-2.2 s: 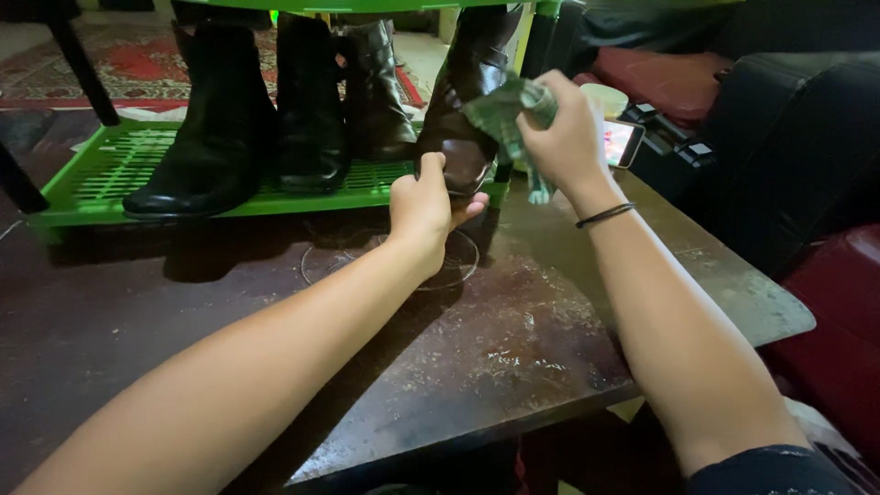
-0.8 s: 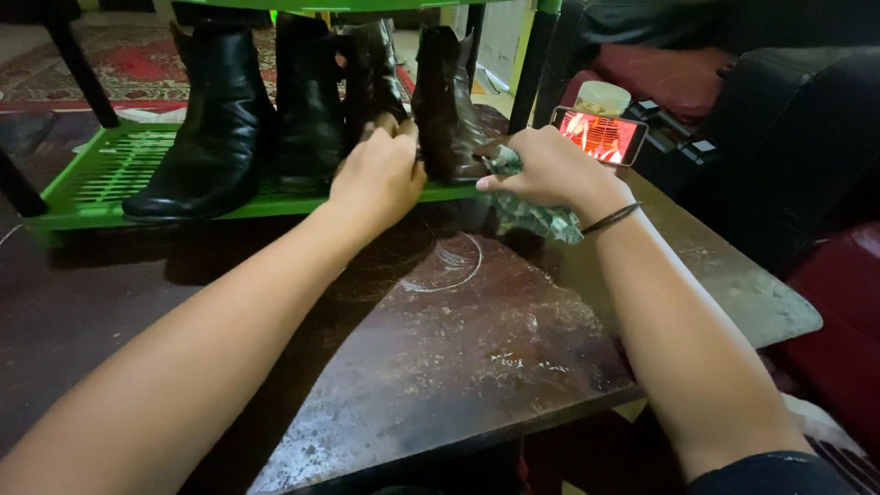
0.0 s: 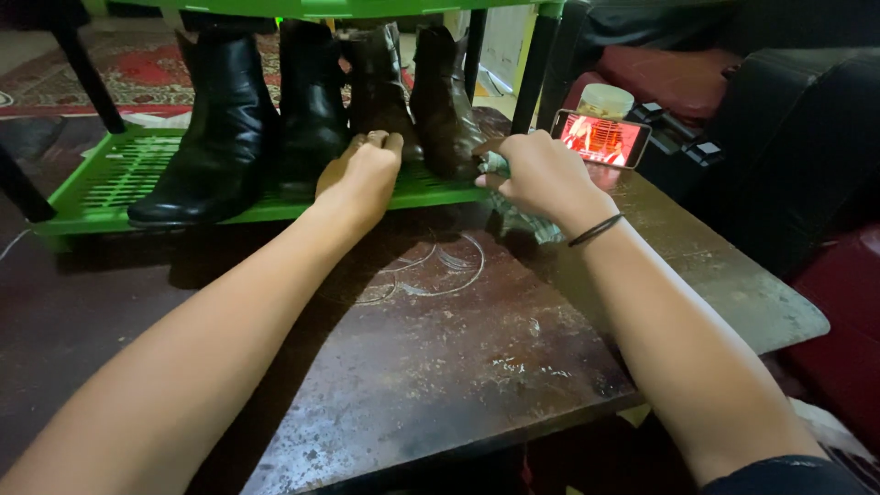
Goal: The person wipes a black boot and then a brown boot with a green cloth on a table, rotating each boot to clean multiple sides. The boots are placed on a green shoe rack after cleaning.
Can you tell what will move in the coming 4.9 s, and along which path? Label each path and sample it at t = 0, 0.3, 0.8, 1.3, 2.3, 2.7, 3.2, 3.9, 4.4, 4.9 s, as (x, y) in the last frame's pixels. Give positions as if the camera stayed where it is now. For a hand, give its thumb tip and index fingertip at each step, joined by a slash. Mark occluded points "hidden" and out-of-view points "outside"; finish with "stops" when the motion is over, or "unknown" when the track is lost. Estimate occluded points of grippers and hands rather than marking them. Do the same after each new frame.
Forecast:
brown leather boot: (378, 94) (379, 94) (380, 91) (378, 93) (381, 109) (368, 168) (362, 226) (342, 245) (359, 236) (337, 256)
green checkered cloth: (517, 210) (516, 210) (506, 202) (490, 182) (499, 180) (462, 167) (449, 178) (371, 209) (387, 202) (351, 218)
left hand: (387, 152)/(392, 143) (395, 138)/(397, 140) (402, 138)/(397, 136) (384, 177)/(397, 141) (365, 199)/(380, 155) (315, 283)/(325, 213) (283, 341)/(298, 262) (243, 264)/(260, 218) (242, 254)/(283, 243) (270, 269)/(298, 251)
right hand: (482, 182)/(486, 160) (493, 185)/(510, 170) (484, 181)/(504, 167) (493, 183)/(489, 158) (472, 176)/(496, 164) (440, 155)/(443, 120) (431, 152)/(433, 123) (388, 238)/(353, 208) (379, 202)/(374, 189) (388, 250)/(354, 231)

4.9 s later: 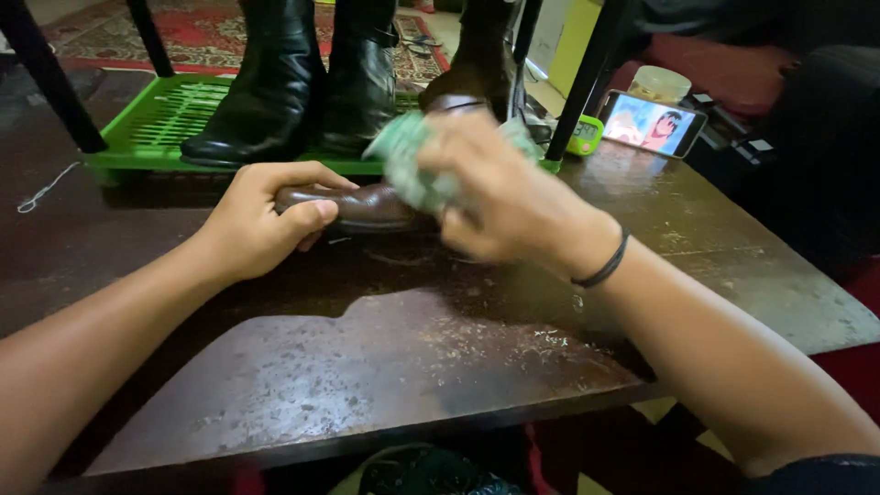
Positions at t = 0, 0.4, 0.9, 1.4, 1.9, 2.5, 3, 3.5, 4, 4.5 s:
brown leather boot: (388, 206) (424, 195) (475, 146) (417, 199) (428, 182) (413, 208) (456, 142) (426, 177) (420, 174) (420, 172)
green checkered cloth: (417, 159) (456, 115) (347, 213) (430, 127) (475, 104) (431, 148) (363, 204) (516, 88) (487, 126) (514, 140)
left hand: (322, 211)/(349, 197) (324, 229)/(351, 200) (335, 243)/(338, 212) (335, 217)/(315, 184) (332, 218)/(316, 185) (339, 232)/(322, 190) (337, 232)/(322, 190) (312, 209)/(310, 180) (301, 204)/(308, 184) (290, 202)/(301, 191)
right hand: (448, 199)/(420, 171) (473, 122)/(452, 107) (378, 225)/(335, 228) (453, 146)/(419, 130) (493, 109)/(478, 98) (436, 137)/(431, 141) (394, 237)/(365, 226) (543, 101)/(525, 63) (502, 129)/(484, 96) (518, 122)/(513, 84)

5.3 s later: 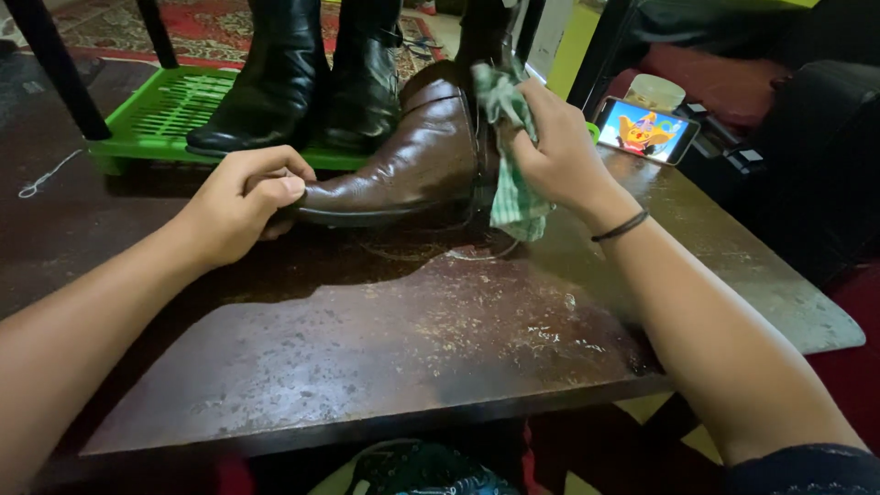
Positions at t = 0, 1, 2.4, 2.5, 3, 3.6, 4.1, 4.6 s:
brown leather boot: (419, 162) (459, 121) (419, 213) (429, 203) (484, 134) (477, 162) (412, 229) (428, 207)
green checkered cloth: (509, 144) (388, 162) (431, 139) (443, 117) (383, 183) (361, 208) (396, 177) (437, 123)
left hand: (290, 187)/(309, 194) (329, 219)/(306, 147) (364, 257)/(338, 164) stops
right hand: (524, 135)/(510, 103) (416, 173)/(400, 175) (466, 140)/(434, 139) (482, 136)/(450, 118) (416, 190)/(391, 196) (394, 243)/(358, 226) (419, 190)/(391, 173) (474, 141)/(446, 123)

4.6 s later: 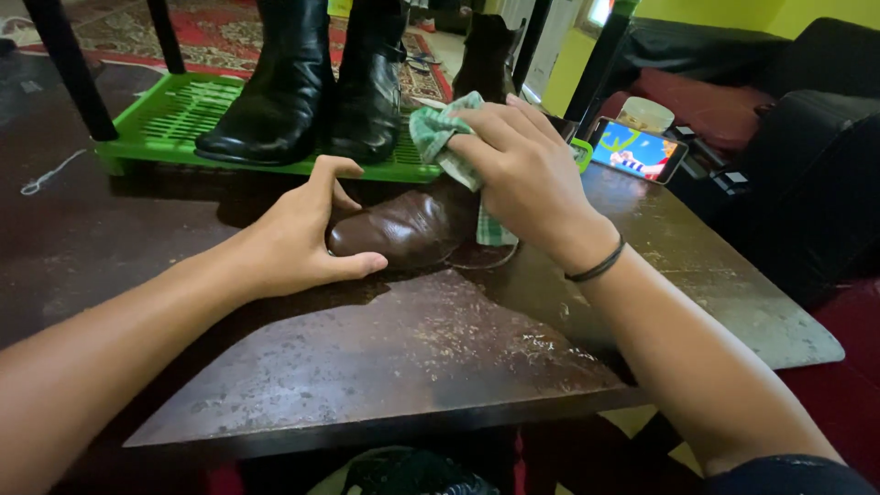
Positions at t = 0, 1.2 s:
brown leather boot: (435, 217) (484, 178)
green checkered cloth: (448, 138) (380, 216)
left hand: (372, 267)/(352, 171) (358, 286)/(340, 157)
right hand: (483, 155)/(457, 138) (431, 247)/(384, 231)

